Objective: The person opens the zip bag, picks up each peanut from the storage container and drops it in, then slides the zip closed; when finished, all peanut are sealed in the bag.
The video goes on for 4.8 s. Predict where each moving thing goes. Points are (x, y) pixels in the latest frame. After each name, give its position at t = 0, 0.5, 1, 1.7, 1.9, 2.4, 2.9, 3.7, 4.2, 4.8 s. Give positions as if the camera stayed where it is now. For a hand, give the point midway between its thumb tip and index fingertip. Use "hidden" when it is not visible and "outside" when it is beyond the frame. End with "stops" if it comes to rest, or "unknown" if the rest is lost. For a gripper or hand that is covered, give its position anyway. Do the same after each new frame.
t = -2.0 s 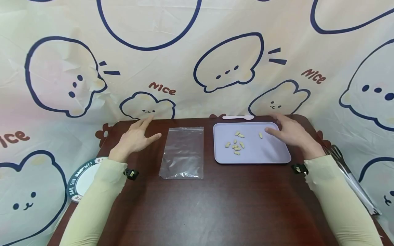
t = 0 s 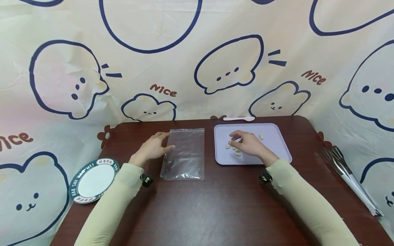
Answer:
clear plastic zip bag: (184, 154) (184, 154) (184, 154) (184, 154) (185, 154) (185, 156) (185, 159) (179, 163) (179, 161) (182, 157)
left hand: (167, 140) (169, 144) (170, 145) (168, 148) (168, 149) (168, 151) (166, 150) (163, 143) (165, 142) (168, 141)
right hand: (226, 139) (217, 141) (209, 143) (201, 145) (200, 146) (199, 147) (198, 149) (200, 148) (204, 145) (201, 145)

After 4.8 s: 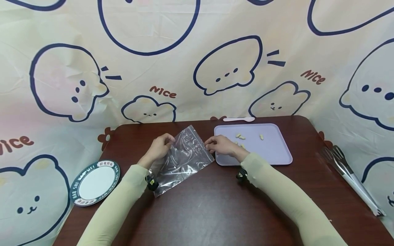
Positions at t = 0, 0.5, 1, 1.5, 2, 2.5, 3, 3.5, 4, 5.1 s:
clear plastic zip bag: (182, 159) (185, 158) (188, 154) (189, 152) (187, 149) stops
left hand: (168, 142) (173, 142) (174, 140) (187, 146) (197, 150) (201, 149) (203, 150) (203, 150) (201, 150) (199, 151)

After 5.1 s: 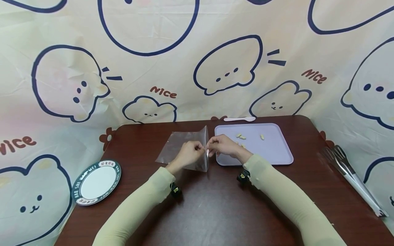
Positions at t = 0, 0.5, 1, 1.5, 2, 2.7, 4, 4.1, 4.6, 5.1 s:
left hand: (200, 151) (200, 149) (203, 149) (201, 148) (198, 148) (193, 144) (182, 136) (183, 137) (191, 141) (190, 144)
right hand: (203, 147) (204, 147) (203, 146) (202, 146) (201, 147) (205, 143) (216, 145) (215, 145) (212, 145) (210, 144)

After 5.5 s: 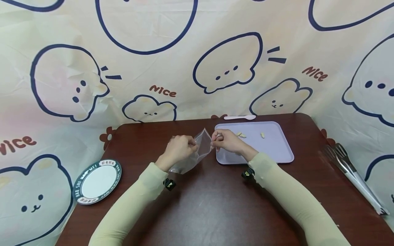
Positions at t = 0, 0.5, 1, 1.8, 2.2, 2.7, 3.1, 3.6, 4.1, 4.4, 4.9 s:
right hand: (208, 143) (207, 144) (208, 144) (210, 140) (213, 138) (215, 137) (215, 138) (205, 142) (201, 146) (203, 143) (207, 140)

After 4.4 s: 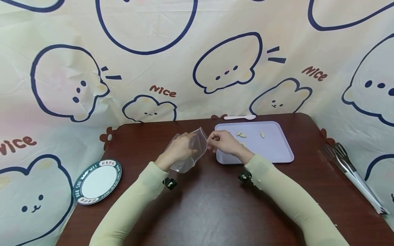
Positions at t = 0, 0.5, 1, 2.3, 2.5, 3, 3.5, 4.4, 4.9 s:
pale shelled peanut: hidden hidden hidden hidden hidden (236, 144) (237, 141) (211, 141) (205, 144)
left hand: (193, 142) (193, 147) (200, 147) stops
right hand: (204, 143) (207, 140) (204, 140) (231, 144) (233, 144) (233, 146) (234, 146) (209, 143) (202, 145)

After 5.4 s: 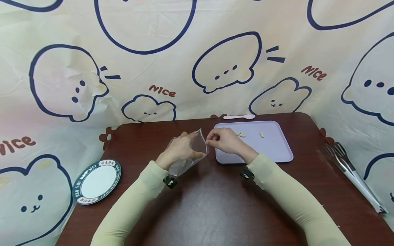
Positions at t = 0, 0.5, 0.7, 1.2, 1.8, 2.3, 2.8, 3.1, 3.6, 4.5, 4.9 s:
clear plastic zip bag: (187, 152) (186, 148) (186, 146) (187, 143) (188, 147) stops
pale shelled peanut: hidden hidden hidden hidden hidden (228, 145) (229, 145) (229, 143) (221, 138) (207, 139) (206, 139)
left hand: (198, 144) (195, 139) (195, 137) (194, 133) (196, 140) (198, 142) (200, 138) stops
right hand: (203, 142) (211, 140) (212, 140) (214, 140) (221, 142) (224, 145) (226, 145) (225, 143) (217, 137) (204, 138) (203, 137)

